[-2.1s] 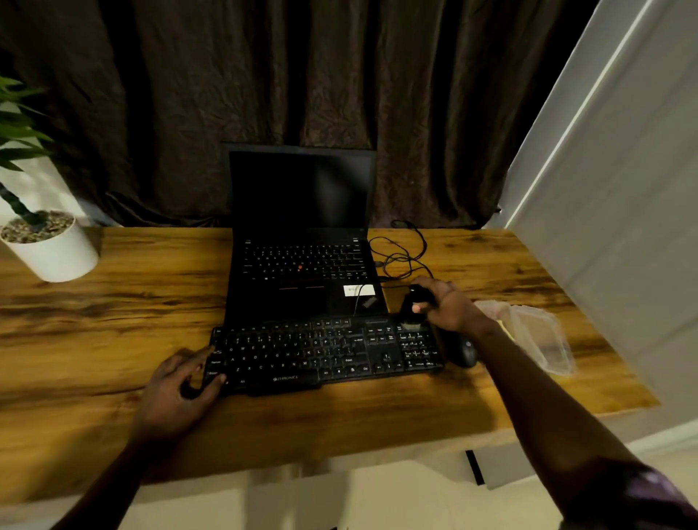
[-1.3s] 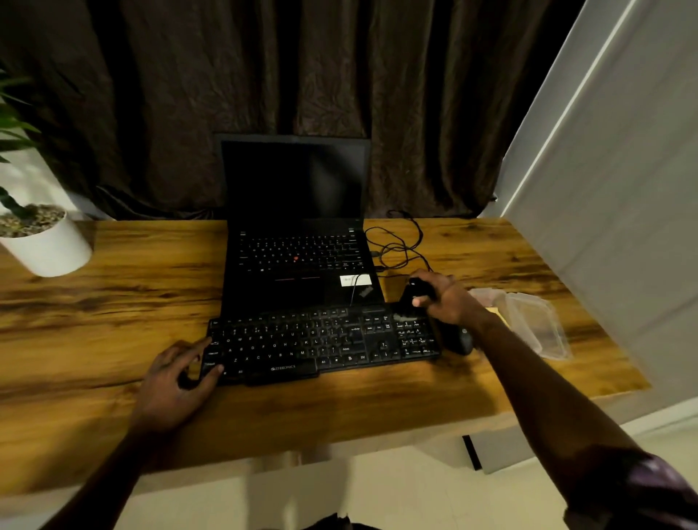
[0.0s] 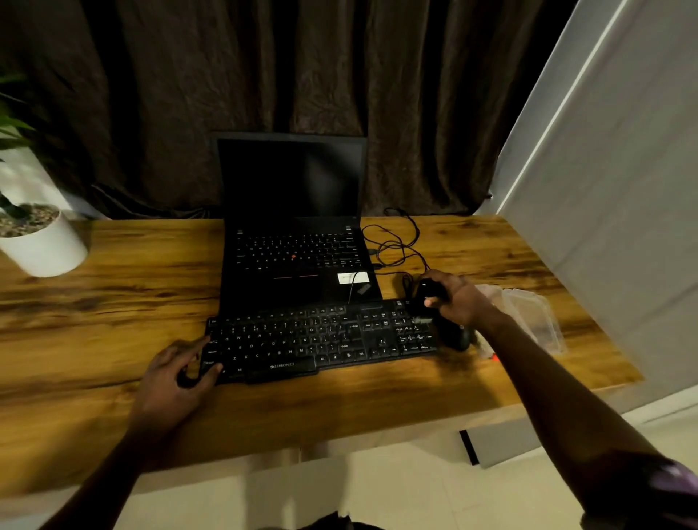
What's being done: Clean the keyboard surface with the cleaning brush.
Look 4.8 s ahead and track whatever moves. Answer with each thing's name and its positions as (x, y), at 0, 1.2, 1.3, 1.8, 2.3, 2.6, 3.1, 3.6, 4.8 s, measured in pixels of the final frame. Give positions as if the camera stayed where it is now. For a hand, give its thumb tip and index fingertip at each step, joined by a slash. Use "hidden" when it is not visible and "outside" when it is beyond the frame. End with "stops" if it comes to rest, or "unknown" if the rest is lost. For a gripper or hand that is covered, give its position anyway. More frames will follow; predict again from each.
black cleaning brush: (426, 298) (417, 305) (416, 306) (410, 314) (416, 317) (440, 318) (421, 317) (396, 320) (430, 326)
right hand: (432, 305)/(421, 281) (419, 314)/(410, 286) (427, 316)/(417, 295) (417, 325)/(403, 297) (425, 327)/(412, 304) (446, 326)/(435, 302) (424, 325)/(413, 302) (400, 326)/(388, 303) (436, 336)/(424, 312)

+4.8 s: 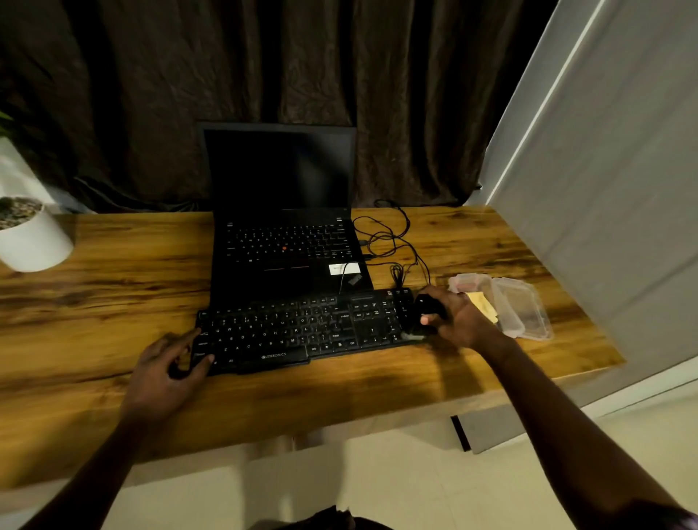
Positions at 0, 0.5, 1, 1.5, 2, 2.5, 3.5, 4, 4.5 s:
black cleaning brush: (421, 314) (430, 313) (419, 314) (391, 315) (375, 319) (374, 321) (366, 312) (353, 295) (348, 290)
right hand: (427, 324)/(415, 300) (439, 321)/(427, 299) (423, 324)/(414, 301) (389, 322)/(377, 298) (375, 328)/(364, 304) (376, 332)/(365, 305) (366, 322)/(358, 294) (358, 305)/(351, 279) (356, 296)/(347, 267)

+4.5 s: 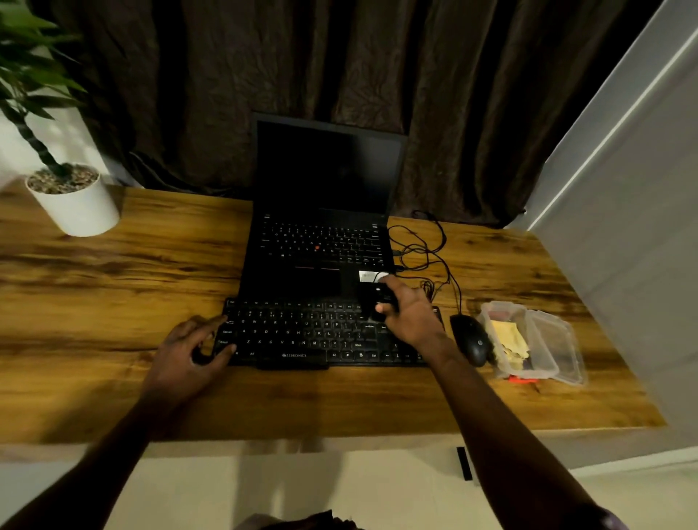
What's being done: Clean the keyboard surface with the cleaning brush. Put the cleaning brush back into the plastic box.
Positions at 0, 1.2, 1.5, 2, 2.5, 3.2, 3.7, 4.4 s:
black cleaning brush: (376, 301) (369, 317) (359, 318) (398, 341) (398, 355) (472, 374) (470, 385) (487, 401)
left hand: (230, 349)/(223, 316) (231, 345)/(224, 315) (234, 349)/(221, 317) (225, 353)/(218, 320) (372, 368)/(378, 352) (469, 383)/(466, 354) (462, 395)/(461, 372) (512, 409)/(500, 391)
right hand: (385, 308)/(379, 278) (370, 326)/(359, 296) (364, 325)/(356, 299) (400, 341)/(410, 334) (406, 356)/(413, 361) (486, 363)/(473, 358) (476, 391)/(474, 372) (497, 394)/(494, 380)

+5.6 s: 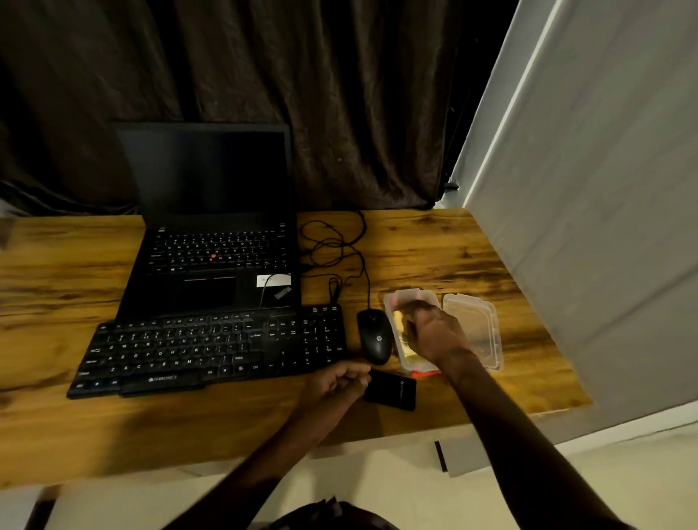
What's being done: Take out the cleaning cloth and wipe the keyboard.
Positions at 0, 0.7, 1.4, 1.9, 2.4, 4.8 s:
yellow cleaning cloth: (405, 331) (409, 300) (209, 331) (139, 314) (144, 310) (112, 318)
left hand: (363, 383)/(370, 372) (334, 346)/(342, 332) (195, 324)/(206, 309) (131, 298)/(138, 285) (99, 298)/(139, 288) unknown
right hand: (407, 320)/(407, 306) (420, 305)/(421, 290) (219, 310)/(208, 289) (126, 310)/(111, 289) (92, 336)/(78, 330) (82, 337)/(89, 310)

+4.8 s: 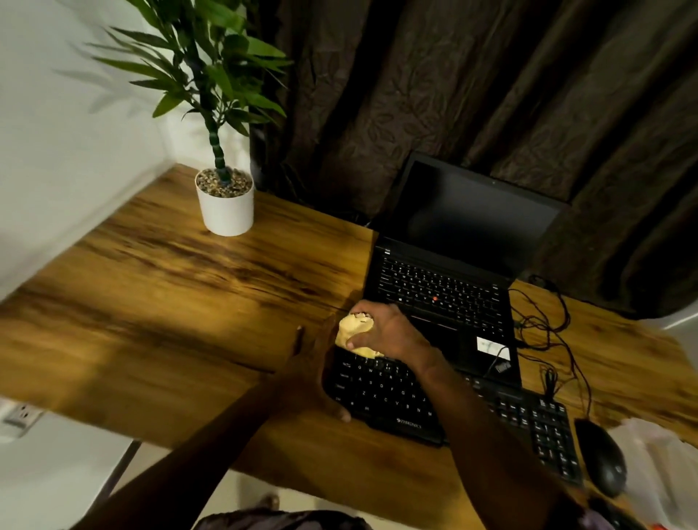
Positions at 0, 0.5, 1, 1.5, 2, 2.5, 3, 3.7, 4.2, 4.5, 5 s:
yellow cleaning cloth: (358, 334) (363, 338) (368, 338) (364, 337) (362, 336) (362, 336) (369, 335) (392, 343) (418, 351) (408, 346) (433, 353)
right hand: (345, 349)/(347, 320) (353, 348)/(351, 326) (357, 344)/(356, 326) (349, 344)/(351, 324) (350, 343)/(348, 327) (350, 344)/(349, 325) (360, 344)/(361, 324) (386, 354)/(383, 334) (410, 360)/(407, 342) (400, 356)/(399, 336) (426, 363)/(424, 347)

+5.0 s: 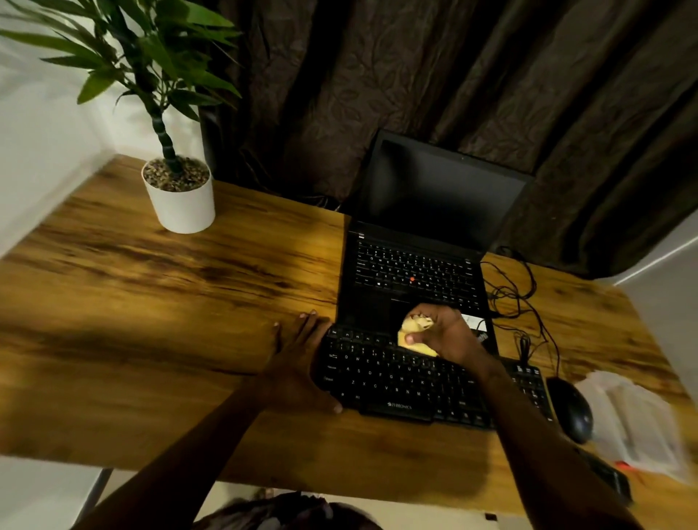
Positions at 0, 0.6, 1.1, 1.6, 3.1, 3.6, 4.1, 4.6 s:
yellow cleaning cloth: (416, 334) (428, 337) (451, 342) (470, 350) (482, 365) (471, 363) (459, 360) (440, 355)
right hand: (410, 345)/(407, 329) (421, 349)/(419, 333) (447, 355)/(445, 341) (466, 363)/(462, 348) (478, 372)/(473, 373) (468, 375)/(463, 357) (453, 371)/(448, 353) (435, 367)/(430, 347)

